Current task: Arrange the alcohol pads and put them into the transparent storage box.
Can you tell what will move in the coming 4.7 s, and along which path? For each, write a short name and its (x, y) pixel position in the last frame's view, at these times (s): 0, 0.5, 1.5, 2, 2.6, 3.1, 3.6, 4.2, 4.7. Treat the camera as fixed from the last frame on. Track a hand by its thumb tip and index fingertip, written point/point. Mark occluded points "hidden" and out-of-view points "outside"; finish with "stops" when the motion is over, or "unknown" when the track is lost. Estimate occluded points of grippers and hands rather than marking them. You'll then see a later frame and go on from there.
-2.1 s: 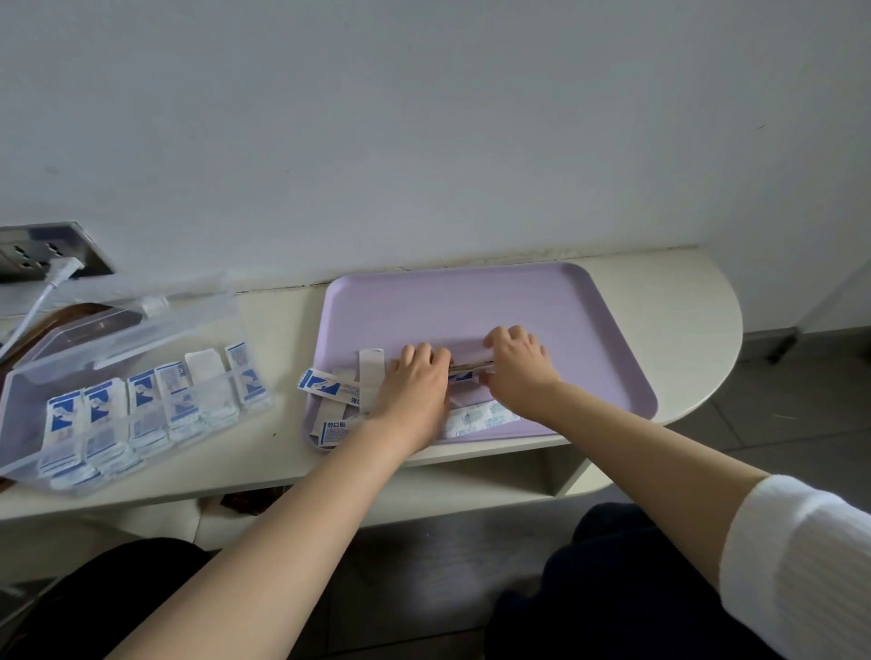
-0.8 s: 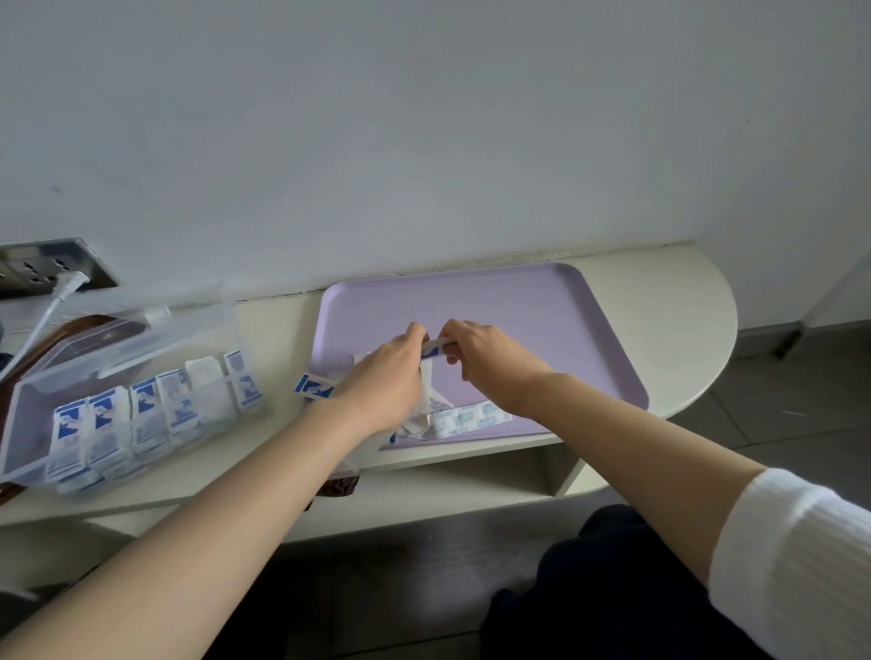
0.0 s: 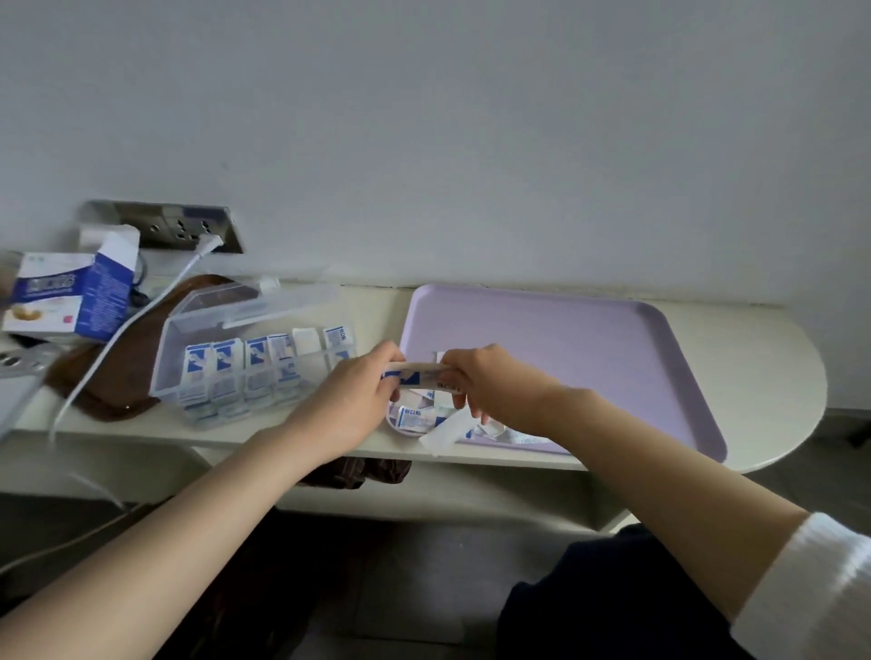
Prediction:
stack of blue and white alcohol pads: (418, 374) (361, 415) (241, 330) (252, 350) (247, 358) (253, 360) stops
left hand: (396, 370)/(406, 373) (348, 410)/(361, 417) (185, 374)/(195, 375) (184, 365)/(195, 360) (188, 370)/(198, 362) (183, 369)/(194, 368) (184, 366)/(197, 358) (210, 401)/(210, 365) (397, 416)/(408, 399)
right hand: (463, 372)/(453, 389) (371, 418)/(394, 427) (254, 321)/(270, 344) (253, 346)/(280, 352) (254, 347)/(275, 344) (267, 365)/(305, 347) (280, 347)/(300, 353) (325, 332)/(331, 315) (457, 398)/(487, 355)

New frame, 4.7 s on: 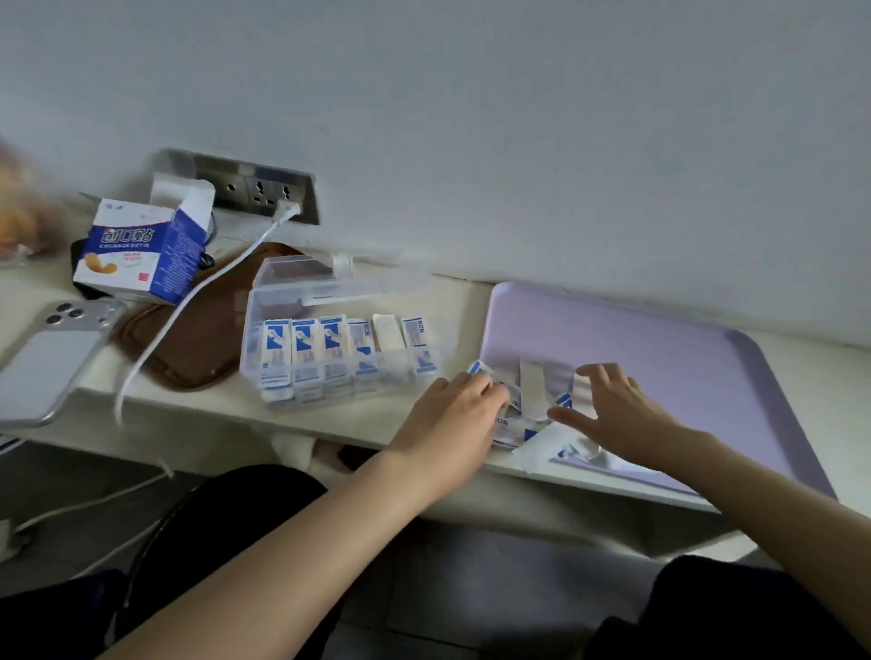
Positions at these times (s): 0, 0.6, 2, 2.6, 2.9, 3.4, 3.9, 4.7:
stack of blue and white alcohol pads: (506, 415) (522, 405) (520, 391) (536, 372) (552, 382) (547, 392) stops
left hand: (488, 426)/(501, 408) (562, 447)/(527, 418) (531, 420)/(519, 348) (531, 369)/(530, 368) (537, 380)/(541, 372) (533, 389)/(540, 381) (520, 384)/(519, 378) (522, 402)/(526, 386)
right hand: (547, 412)/(575, 367) (561, 446)/(574, 380) (528, 399)/(523, 350) (546, 367)/(550, 356) (562, 379)/(563, 351) (568, 398)/(559, 359) (568, 401)/(559, 369) (587, 405)/(564, 379)

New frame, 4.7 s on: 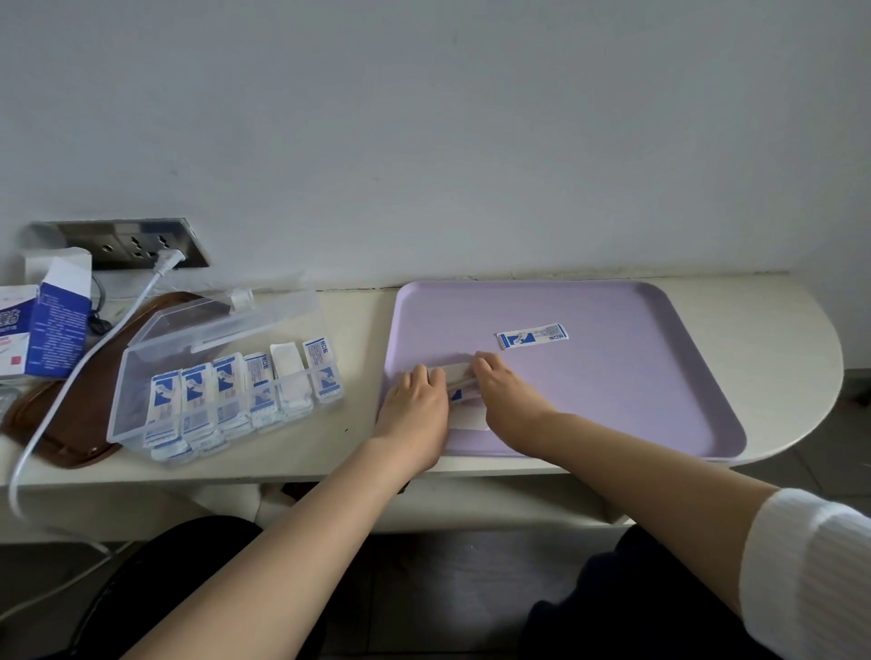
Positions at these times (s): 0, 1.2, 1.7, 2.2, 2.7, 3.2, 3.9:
stack of blue and white alcohol pads: (461, 384) (327, 442) (271, 441) (197, 400) (242, 338) (259, 350) (254, 368)
left hand: (432, 401)/(435, 384) (299, 441)/(334, 442) (254, 439)/(257, 440) (172, 390)/(199, 384) (171, 400)/(154, 368) (161, 405)/(175, 399) (160, 406)/(178, 394)
right hand: (496, 390)/(474, 369) (348, 440)/(340, 447) (315, 433)/(320, 444) (230, 396)/(237, 398) (261, 332)/(279, 353) (276, 348)/(283, 357) (266, 380)/(288, 363)

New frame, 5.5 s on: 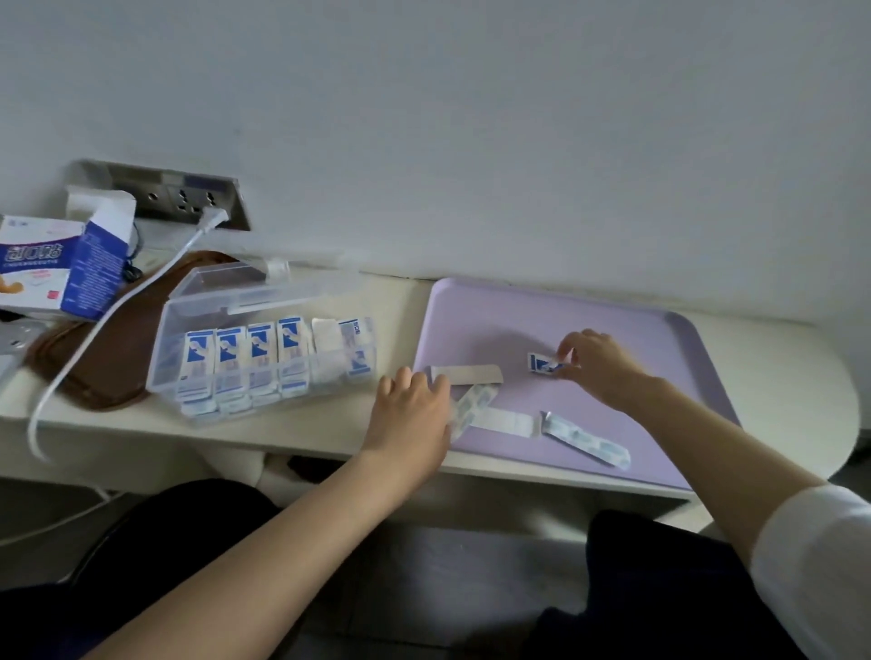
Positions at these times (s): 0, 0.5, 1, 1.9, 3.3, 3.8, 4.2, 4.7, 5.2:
stack of blue and white alcohol pads: (551, 365) (570, 364) (587, 443) (492, 421) (485, 423) (498, 382) (495, 397) (491, 404) (481, 397)
left hand: (445, 409)/(442, 377) (512, 394)/(525, 378) (510, 423)/(507, 395) (471, 393)/(465, 357) (481, 430)/(467, 402) (486, 387)/(473, 382) (466, 403)/(475, 395) (460, 409)/(459, 395) (450, 406)/(457, 407)
right hand: (551, 368)/(560, 350) (573, 364)/(573, 351) (586, 451)/(594, 424) (504, 428)/(499, 395) (491, 441)/(484, 425) (517, 378)/(507, 366) (517, 410)/(492, 380) (517, 406)/(497, 388) (505, 389)/(487, 387)

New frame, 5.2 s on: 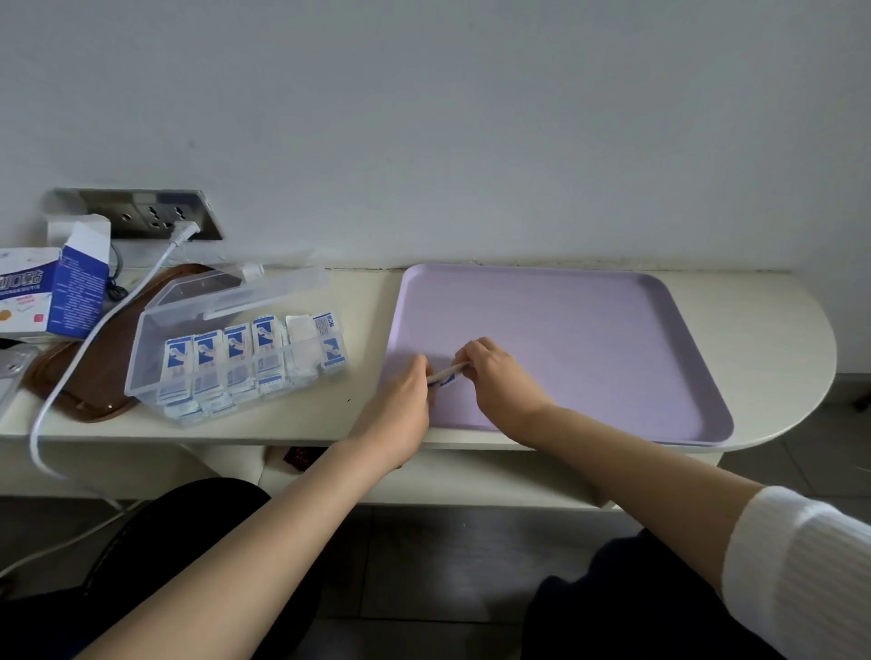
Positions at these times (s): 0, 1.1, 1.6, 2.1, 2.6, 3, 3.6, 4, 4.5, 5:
stack of blue and white alcohol pads: (446, 373) (256, 389) (200, 348) (165, 342) (116, 346) (191, 314) (213, 344) (203, 350) stops
left hand: (420, 385)/(426, 385) (266, 380)/(265, 394) (218, 329)/(220, 340) (208, 320)/(211, 323) (139, 309)/(137, 299) (154, 363)/(143, 337) (141, 369)/(142, 341) (145, 370)/(140, 340) (149, 369)/(150, 337) (150, 369)/(149, 335)
right hand: (474, 364)/(458, 364) (301, 382)/(304, 389) (279, 348)/(219, 335) (228, 330)/(212, 343) (160, 334)/(187, 347) (225, 310)/(233, 318) (238, 345)/(258, 341) (233, 337)/(249, 339) (218, 337)/(239, 339) (216, 333)/(238, 329)

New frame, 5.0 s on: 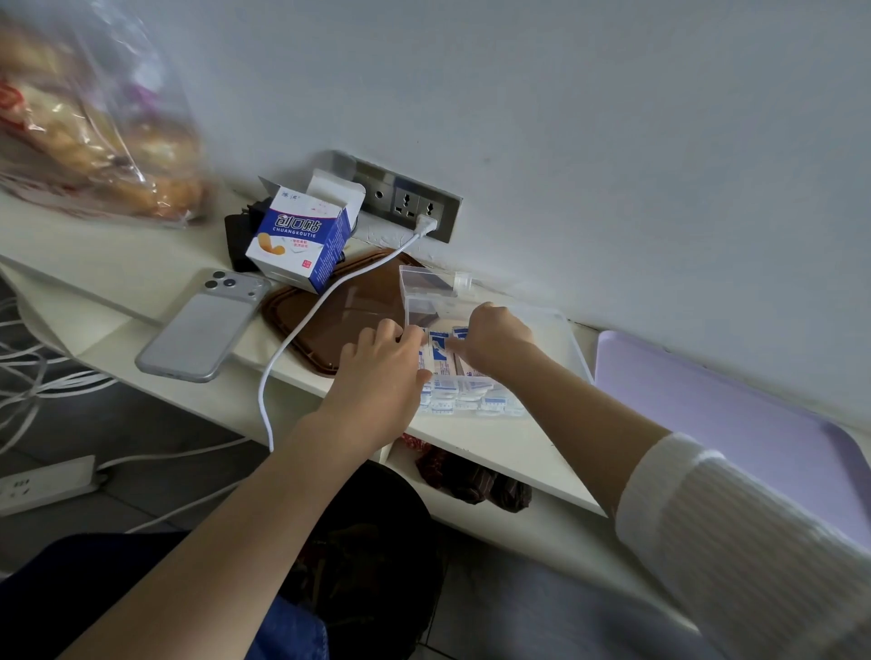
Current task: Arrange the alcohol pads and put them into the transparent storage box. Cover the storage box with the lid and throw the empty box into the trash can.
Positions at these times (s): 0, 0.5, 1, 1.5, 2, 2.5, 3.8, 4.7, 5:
clear plastic storage box with lid: (476, 354) (476, 354) (476, 354) (476, 354) (489, 353) (504, 364) (505, 359) (476, 334) (469, 339)
stack of blue and white alcohol pads: (494, 359) (494, 359) (494, 359) (494, 359) (494, 359) (521, 370) (513, 363) (494, 333) hidden
stack of blue and white alcohol pads: (463, 348) (470, 356) (470, 356) (467, 354) (469, 355) (500, 375) (491, 368) (473, 340) hidden
left hand: (429, 357)/(426, 323) (438, 358)/(432, 326) (439, 360)/(431, 329) (443, 359)/(433, 326) (440, 342)/(424, 317) (429, 326)/(421, 311) (452, 396)/(477, 360) (396, 342)/(405, 306) (291, 329)/(295, 298)
right hand: (450, 335)/(478, 341) (539, 331)/(544, 357) (541, 335)/(532, 345) (488, 346)/(483, 338) (491, 375)/(492, 381) (574, 409)/(539, 402) (541, 356)/(526, 322) (536, 344)/(504, 298) (403, 270)/(379, 231)

